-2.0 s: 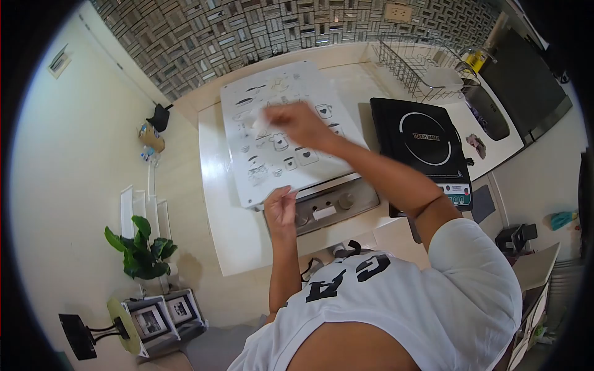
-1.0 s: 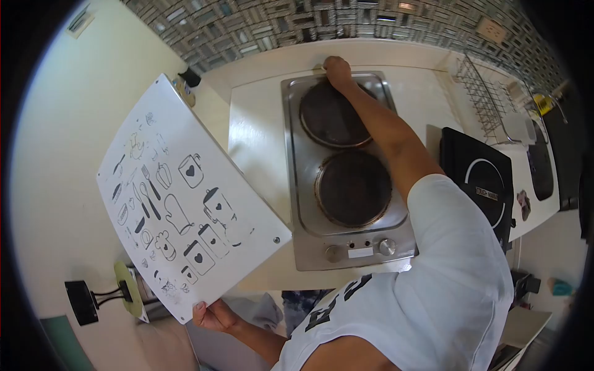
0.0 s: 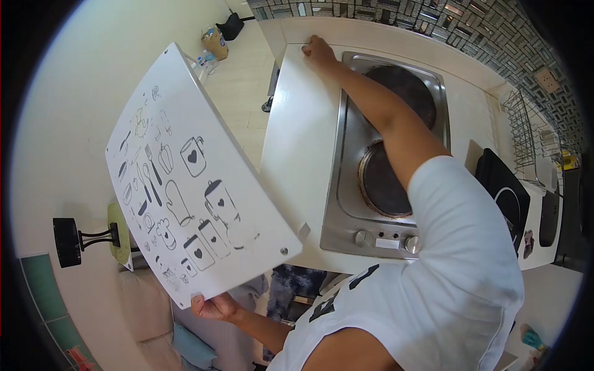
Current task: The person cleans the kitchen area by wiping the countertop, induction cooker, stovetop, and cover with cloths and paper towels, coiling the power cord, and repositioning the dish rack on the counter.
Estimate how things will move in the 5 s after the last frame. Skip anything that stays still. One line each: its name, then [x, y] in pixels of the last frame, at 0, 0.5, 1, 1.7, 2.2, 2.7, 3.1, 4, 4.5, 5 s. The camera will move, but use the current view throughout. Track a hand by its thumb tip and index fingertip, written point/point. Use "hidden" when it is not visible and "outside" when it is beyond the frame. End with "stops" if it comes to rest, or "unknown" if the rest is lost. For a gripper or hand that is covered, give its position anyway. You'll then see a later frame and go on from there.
white stove cover with kitchen doodles: [181, 184] [183, 188] [186, 190] [189, 187] [192, 198] [193, 197] [195, 195] [186, 194] [195, 199] [199, 194]
crumpled white paper towel: [305, 43] [288, 276] [335, 99] [348, 68] [344, 168] [337, 172] [329, 155] [310, 163] [319, 180] [329, 197]
right hand: [299, 55]/[305, 55] [282, 260]/[279, 258] [335, 101]/[342, 103] [347, 64]/[348, 64] [349, 166]/[349, 167] [336, 169]/[332, 162] [334, 160]/[329, 156] [315, 172]/[319, 171] [305, 204]/[298, 205] [339, 191]/[335, 188]

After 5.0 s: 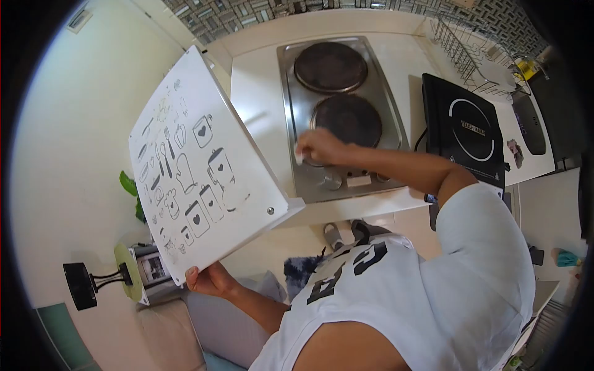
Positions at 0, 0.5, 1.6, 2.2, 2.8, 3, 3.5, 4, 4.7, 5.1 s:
white stove cover with kitchen doodles: [193, 169] [191, 162] [199, 155] [198, 160] [253, 118] [273, 104] [279, 99] [286, 98] stops
crumpled white paper towel: [299, 156] hidden [345, 184] [285, 216] [338, 208] [357, 205] [355, 207] [354, 208] [292, 229] [477, 192]
left hand: [197, 269]/[175, 239] [197, 270]/[175, 237] [188, 260]/[166, 226] [186, 263]/[163, 231] [213, 229]/[193, 191] [234, 208]/[216, 173] [257, 182]/[239, 150] [269, 179]/[252, 147] [260, 225]/[269, 191] [396, 224]/[390, 196]
right hand: [305, 148]/[301, 147] [264, 52]/[265, 49] [356, 181]/[350, 180] [291, 212]/[290, 206] [367, 187]/[368, 186] [366, 208]/[366, 207] [365, 214]/[364, 211] [366, 215]/[361, 209] [309, 238]/[299, 231] [485, 201]/[483, 191]

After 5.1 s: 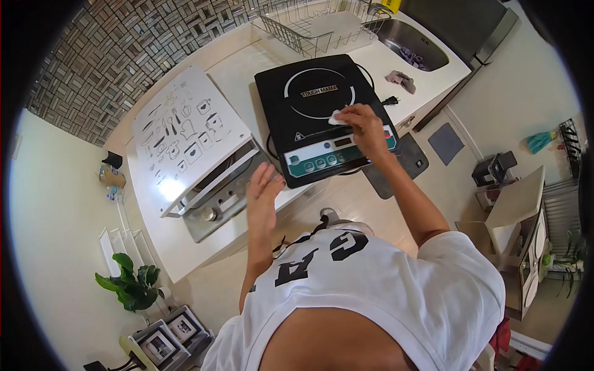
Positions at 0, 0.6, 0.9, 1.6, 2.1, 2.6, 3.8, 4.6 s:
crumpled white paper towel: [337, 118] [287, 152] [379, 133] [350, 164] [351, 163] [372, 137] [252, 82] [271, 68]
black induction cooker: [322, 113] [326, 116] [322, 118] [323, 135] [326, 122] [327, 114] [319, 112] [321, 115]
left hand: [272, 178]/[266, 163] [292, 162]/[290, 151] [293, 163]/[289, 148] [288, 164]/[290, 150] [288, 161]/[291, 151] [288, 160]/[291, 152] [292, 163]/[280, 150] [296, 170]/[296, 163]
right hand: [354, 120]/[339, 113] [308, 155]/[297, 146] [383, 144]/[377, 131] [355, 169]/[346, 167] [364, 170]/[355, 164] [386, 137]/[381, 132] [260, 74]/[254, 78] [279, 68]/[273, 68]

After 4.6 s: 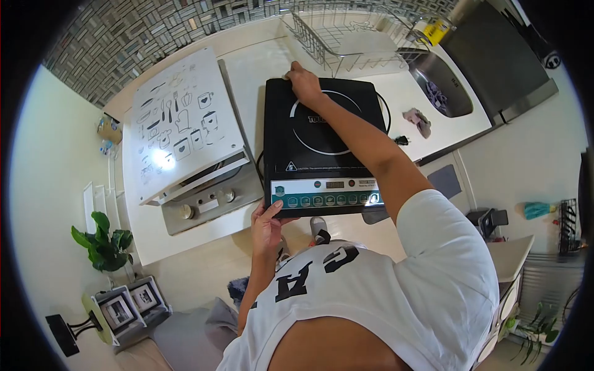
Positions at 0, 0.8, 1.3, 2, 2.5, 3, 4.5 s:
crumpled white paper towel: [286, 75] [369, 163] [327, 90] [360, 78] [266, 83] [263, 159] hidden
black induction cooker: [323, 144] [330, 148] [329, 148] [326, 143] [316, 148] [316, 153] [343, 146]
left hand: [279, 201]/[282, 192] [279, 201]/[281, 195] [281, 201]/[282, 193] [279, 202]/[282, 191] [277, 202]/[280, 191] [246, 192]/[276, 188] [296, 191]/[297, 187]
right hand: [295, 78]/[289, 76] [388, 166]/[376, 161] [341, 97]/[331, 91] [362, 82]/[359, 78] [273, 80]/[267, 79] [269, 153]/[265, 152] [395, 125]/[385, 128]

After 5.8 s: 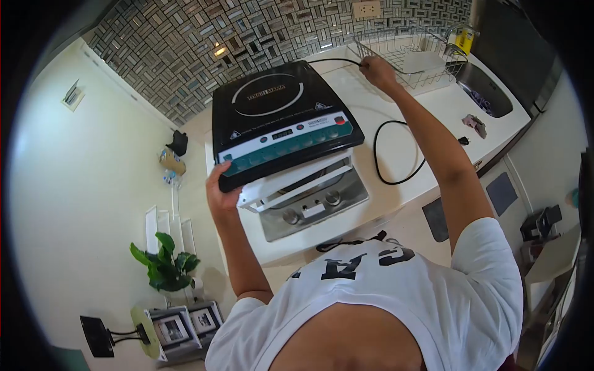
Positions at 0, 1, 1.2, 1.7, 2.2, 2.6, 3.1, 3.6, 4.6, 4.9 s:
black power cord: [385, 125] [358, 127] stops
left hand: [225, 161]/[228, 155] [233, 167]/[235, 157] [232, 166]/[231, 157] [231, 169]/[226, 159] [230, 169]/[226, 160] [232, 178]/[229, 171] [233, 180]/[231, 174] [222, 199]/[220, 191] [328, 182]/[318, 174] [405, 164]/[400, 157]
right hand: [362, 66]/[362, 64] [334, 71]/[339, 70] [300, 58]/[302, 52] [297, 78]/[293, 77] [327, 95]/[318, 91] [298, 74]/[293, 72] [326, 106]/[319, 105] [340, 166]/[326, 162] [360, 199]/[354, 196] [433, 148]/[426, 140]

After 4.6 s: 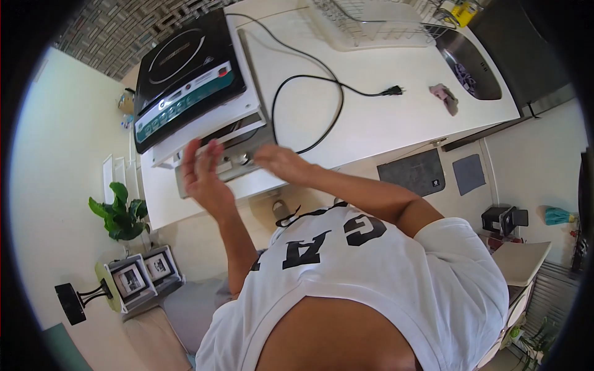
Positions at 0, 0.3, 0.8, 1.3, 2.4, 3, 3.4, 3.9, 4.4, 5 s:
black power cord: [329, 82] [329, 82] [339, 43] outside outside [162, 6] [165, 11] [175, 18] [178, 25] [178, 26]
left hand: [206, 150]/[199, 141] [327, 126]/[323, 116] [352, 43]/[348, 43] unknown
right hand: [262, 163]/[256, 159] [372, 112]/[361, 101] [394, 74]/[392, 73] unknown

